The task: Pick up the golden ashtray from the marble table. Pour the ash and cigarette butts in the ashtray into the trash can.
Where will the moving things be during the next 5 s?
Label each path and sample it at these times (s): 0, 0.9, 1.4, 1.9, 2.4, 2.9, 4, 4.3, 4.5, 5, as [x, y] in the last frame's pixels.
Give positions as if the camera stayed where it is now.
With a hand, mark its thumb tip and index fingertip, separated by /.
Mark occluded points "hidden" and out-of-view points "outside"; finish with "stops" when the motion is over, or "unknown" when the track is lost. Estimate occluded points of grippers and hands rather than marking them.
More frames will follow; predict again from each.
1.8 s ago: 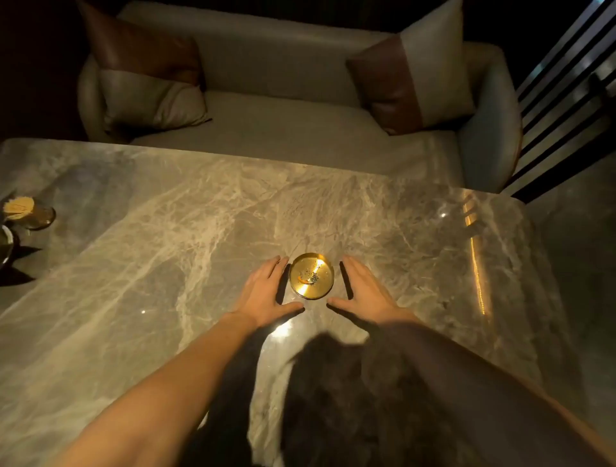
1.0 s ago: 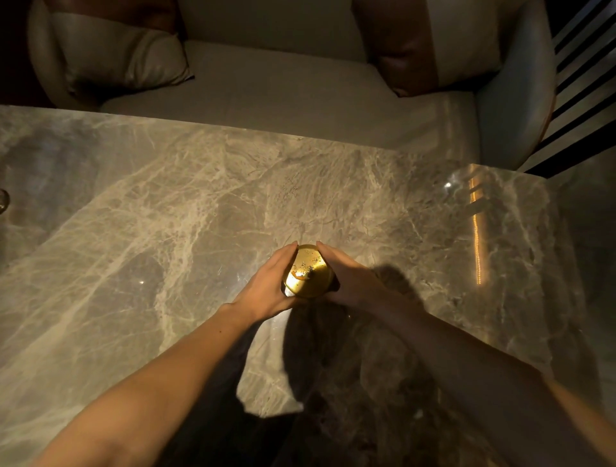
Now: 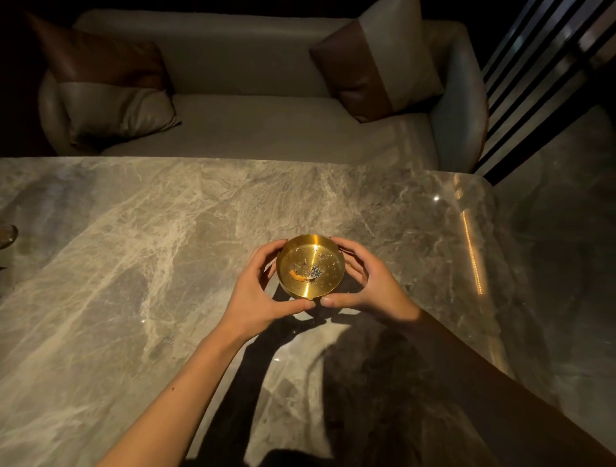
round golden ashtray: [310, 267] [348, 284] [376, 311] [533, 314] outside outside [613, 317] [581, 326] [564, 329] [543, 332]
left hand: [311, 305]/[289, 244] [345, 337]/[320, 249] [372, 368]/[349, 265] [538, 369]/[489, 271] outside/[575, 266] outside/[593, 274] outside/[579, 302] [594, 355]/[551, 314] [578, 354]/[539, 315] [572, 351]/[522, 323]
right hand: [324, 308]/[329, 244] [360, 333]/[373, 250] [387, 366]/[405, 275] [568, 370]/[563, 276] outside outside outside/[615, 303] [611, 350]/[581, 315] [591, 350]/[565, 319] [565, 350]/[543, 327]

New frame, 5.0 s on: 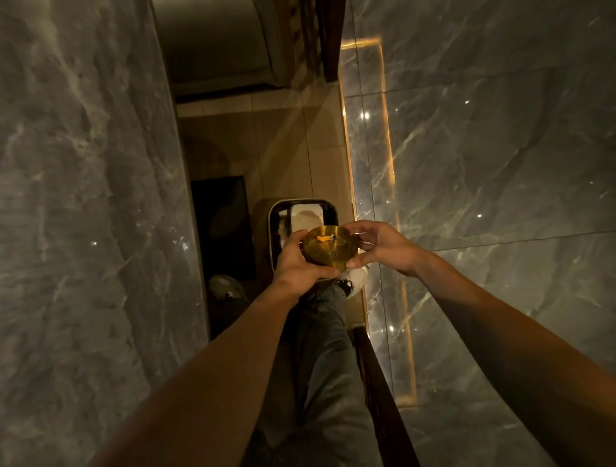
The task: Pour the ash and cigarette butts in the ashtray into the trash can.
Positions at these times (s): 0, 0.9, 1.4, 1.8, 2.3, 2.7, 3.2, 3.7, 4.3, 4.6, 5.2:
round golden ashtray: [329, 247] [319, 252] [313, 249] [310, 253] [308, 250] [308, 246] stops
left hand: [346, 277]/[313, 235] [323, 271]/[308, 250] [316, 257]/[302, 248] [311, 258]/[291, 252] [308, 246]/[288, 249] [307, 242]/[292, 243] [312, 260]/[296, 232] [311, 263]/[300, 226] [309, 261]/[303, 225] [308, 264]/[308, 226] [312, 258]/[299, 225]
right hand: [351, 271]/[343, 236] [331, 263]/[325, 247] [322, 250]/[319, 247] [317, 250]/[316, 251] [316, 243]/[315, 251] [314, 236]/[314, 249] [317, 229]/[320, 242] [323, 236]/[321, 243] [324, 244]/[320, 250] [326, 245]/[322, 250] [324, 256]/[311, 233]

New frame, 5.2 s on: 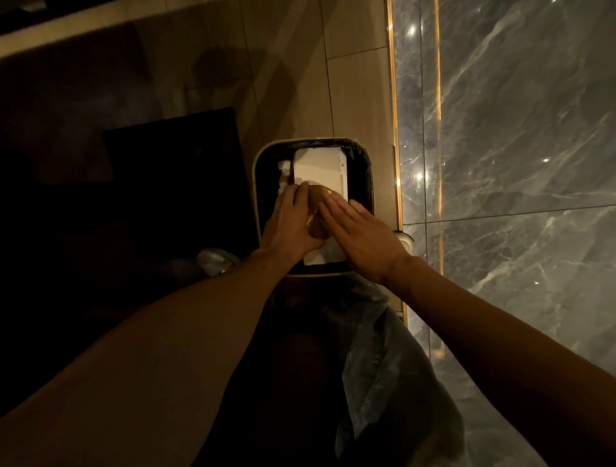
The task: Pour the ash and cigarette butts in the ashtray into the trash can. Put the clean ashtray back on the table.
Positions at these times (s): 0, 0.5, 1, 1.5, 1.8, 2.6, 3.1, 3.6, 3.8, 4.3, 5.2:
round golden ashtray: [319, 213] [320, 214] [320, 215] [321, 219] [322, 215] [320, 218] [319, 222] [321, 223] [324, 222] [332, 220] [349, 195]
left hand: [326, 241]/[305, 184] [330, 244]/[311, 188] [329, 244]/[309, 188] [328, 249]/[311, 189] [326, 248]/[312, 184] [326, 251]/[311, 188] [327, 254]/[311, 191] [331, 254]/[312, 195] [331, 254]/[311, 193] [351, 253]/[313, 202] [287, 120]/[290, 82]
right hand: [346, 238]/[324, 200] [341, 240]/[321, 205] [341, 239]/[321, 205] [343, 248]/[321, 210] [337, 255]/[327, 214] [334, 247]/[328, 210] [327, 249]/[323, 210] [326, 250]/[321, 212] [333, 225]/[337, 191] [357, 218]/[346, 197] [439, 152]/[392, 184]

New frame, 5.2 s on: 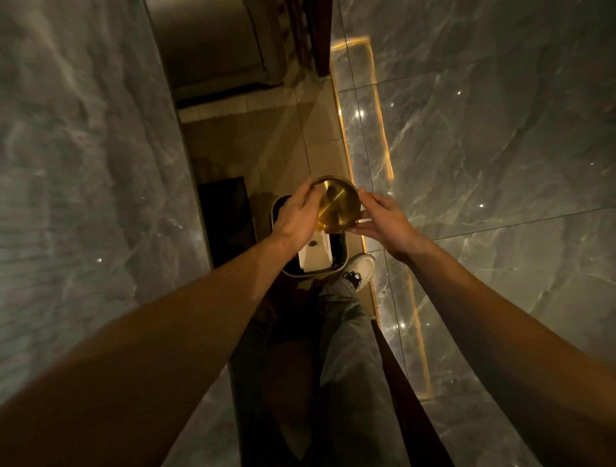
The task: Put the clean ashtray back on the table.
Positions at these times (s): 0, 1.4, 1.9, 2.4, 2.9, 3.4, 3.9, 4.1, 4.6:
round golden ashtray: [334, 204] hidden hidden outside outside outside outside outside outside

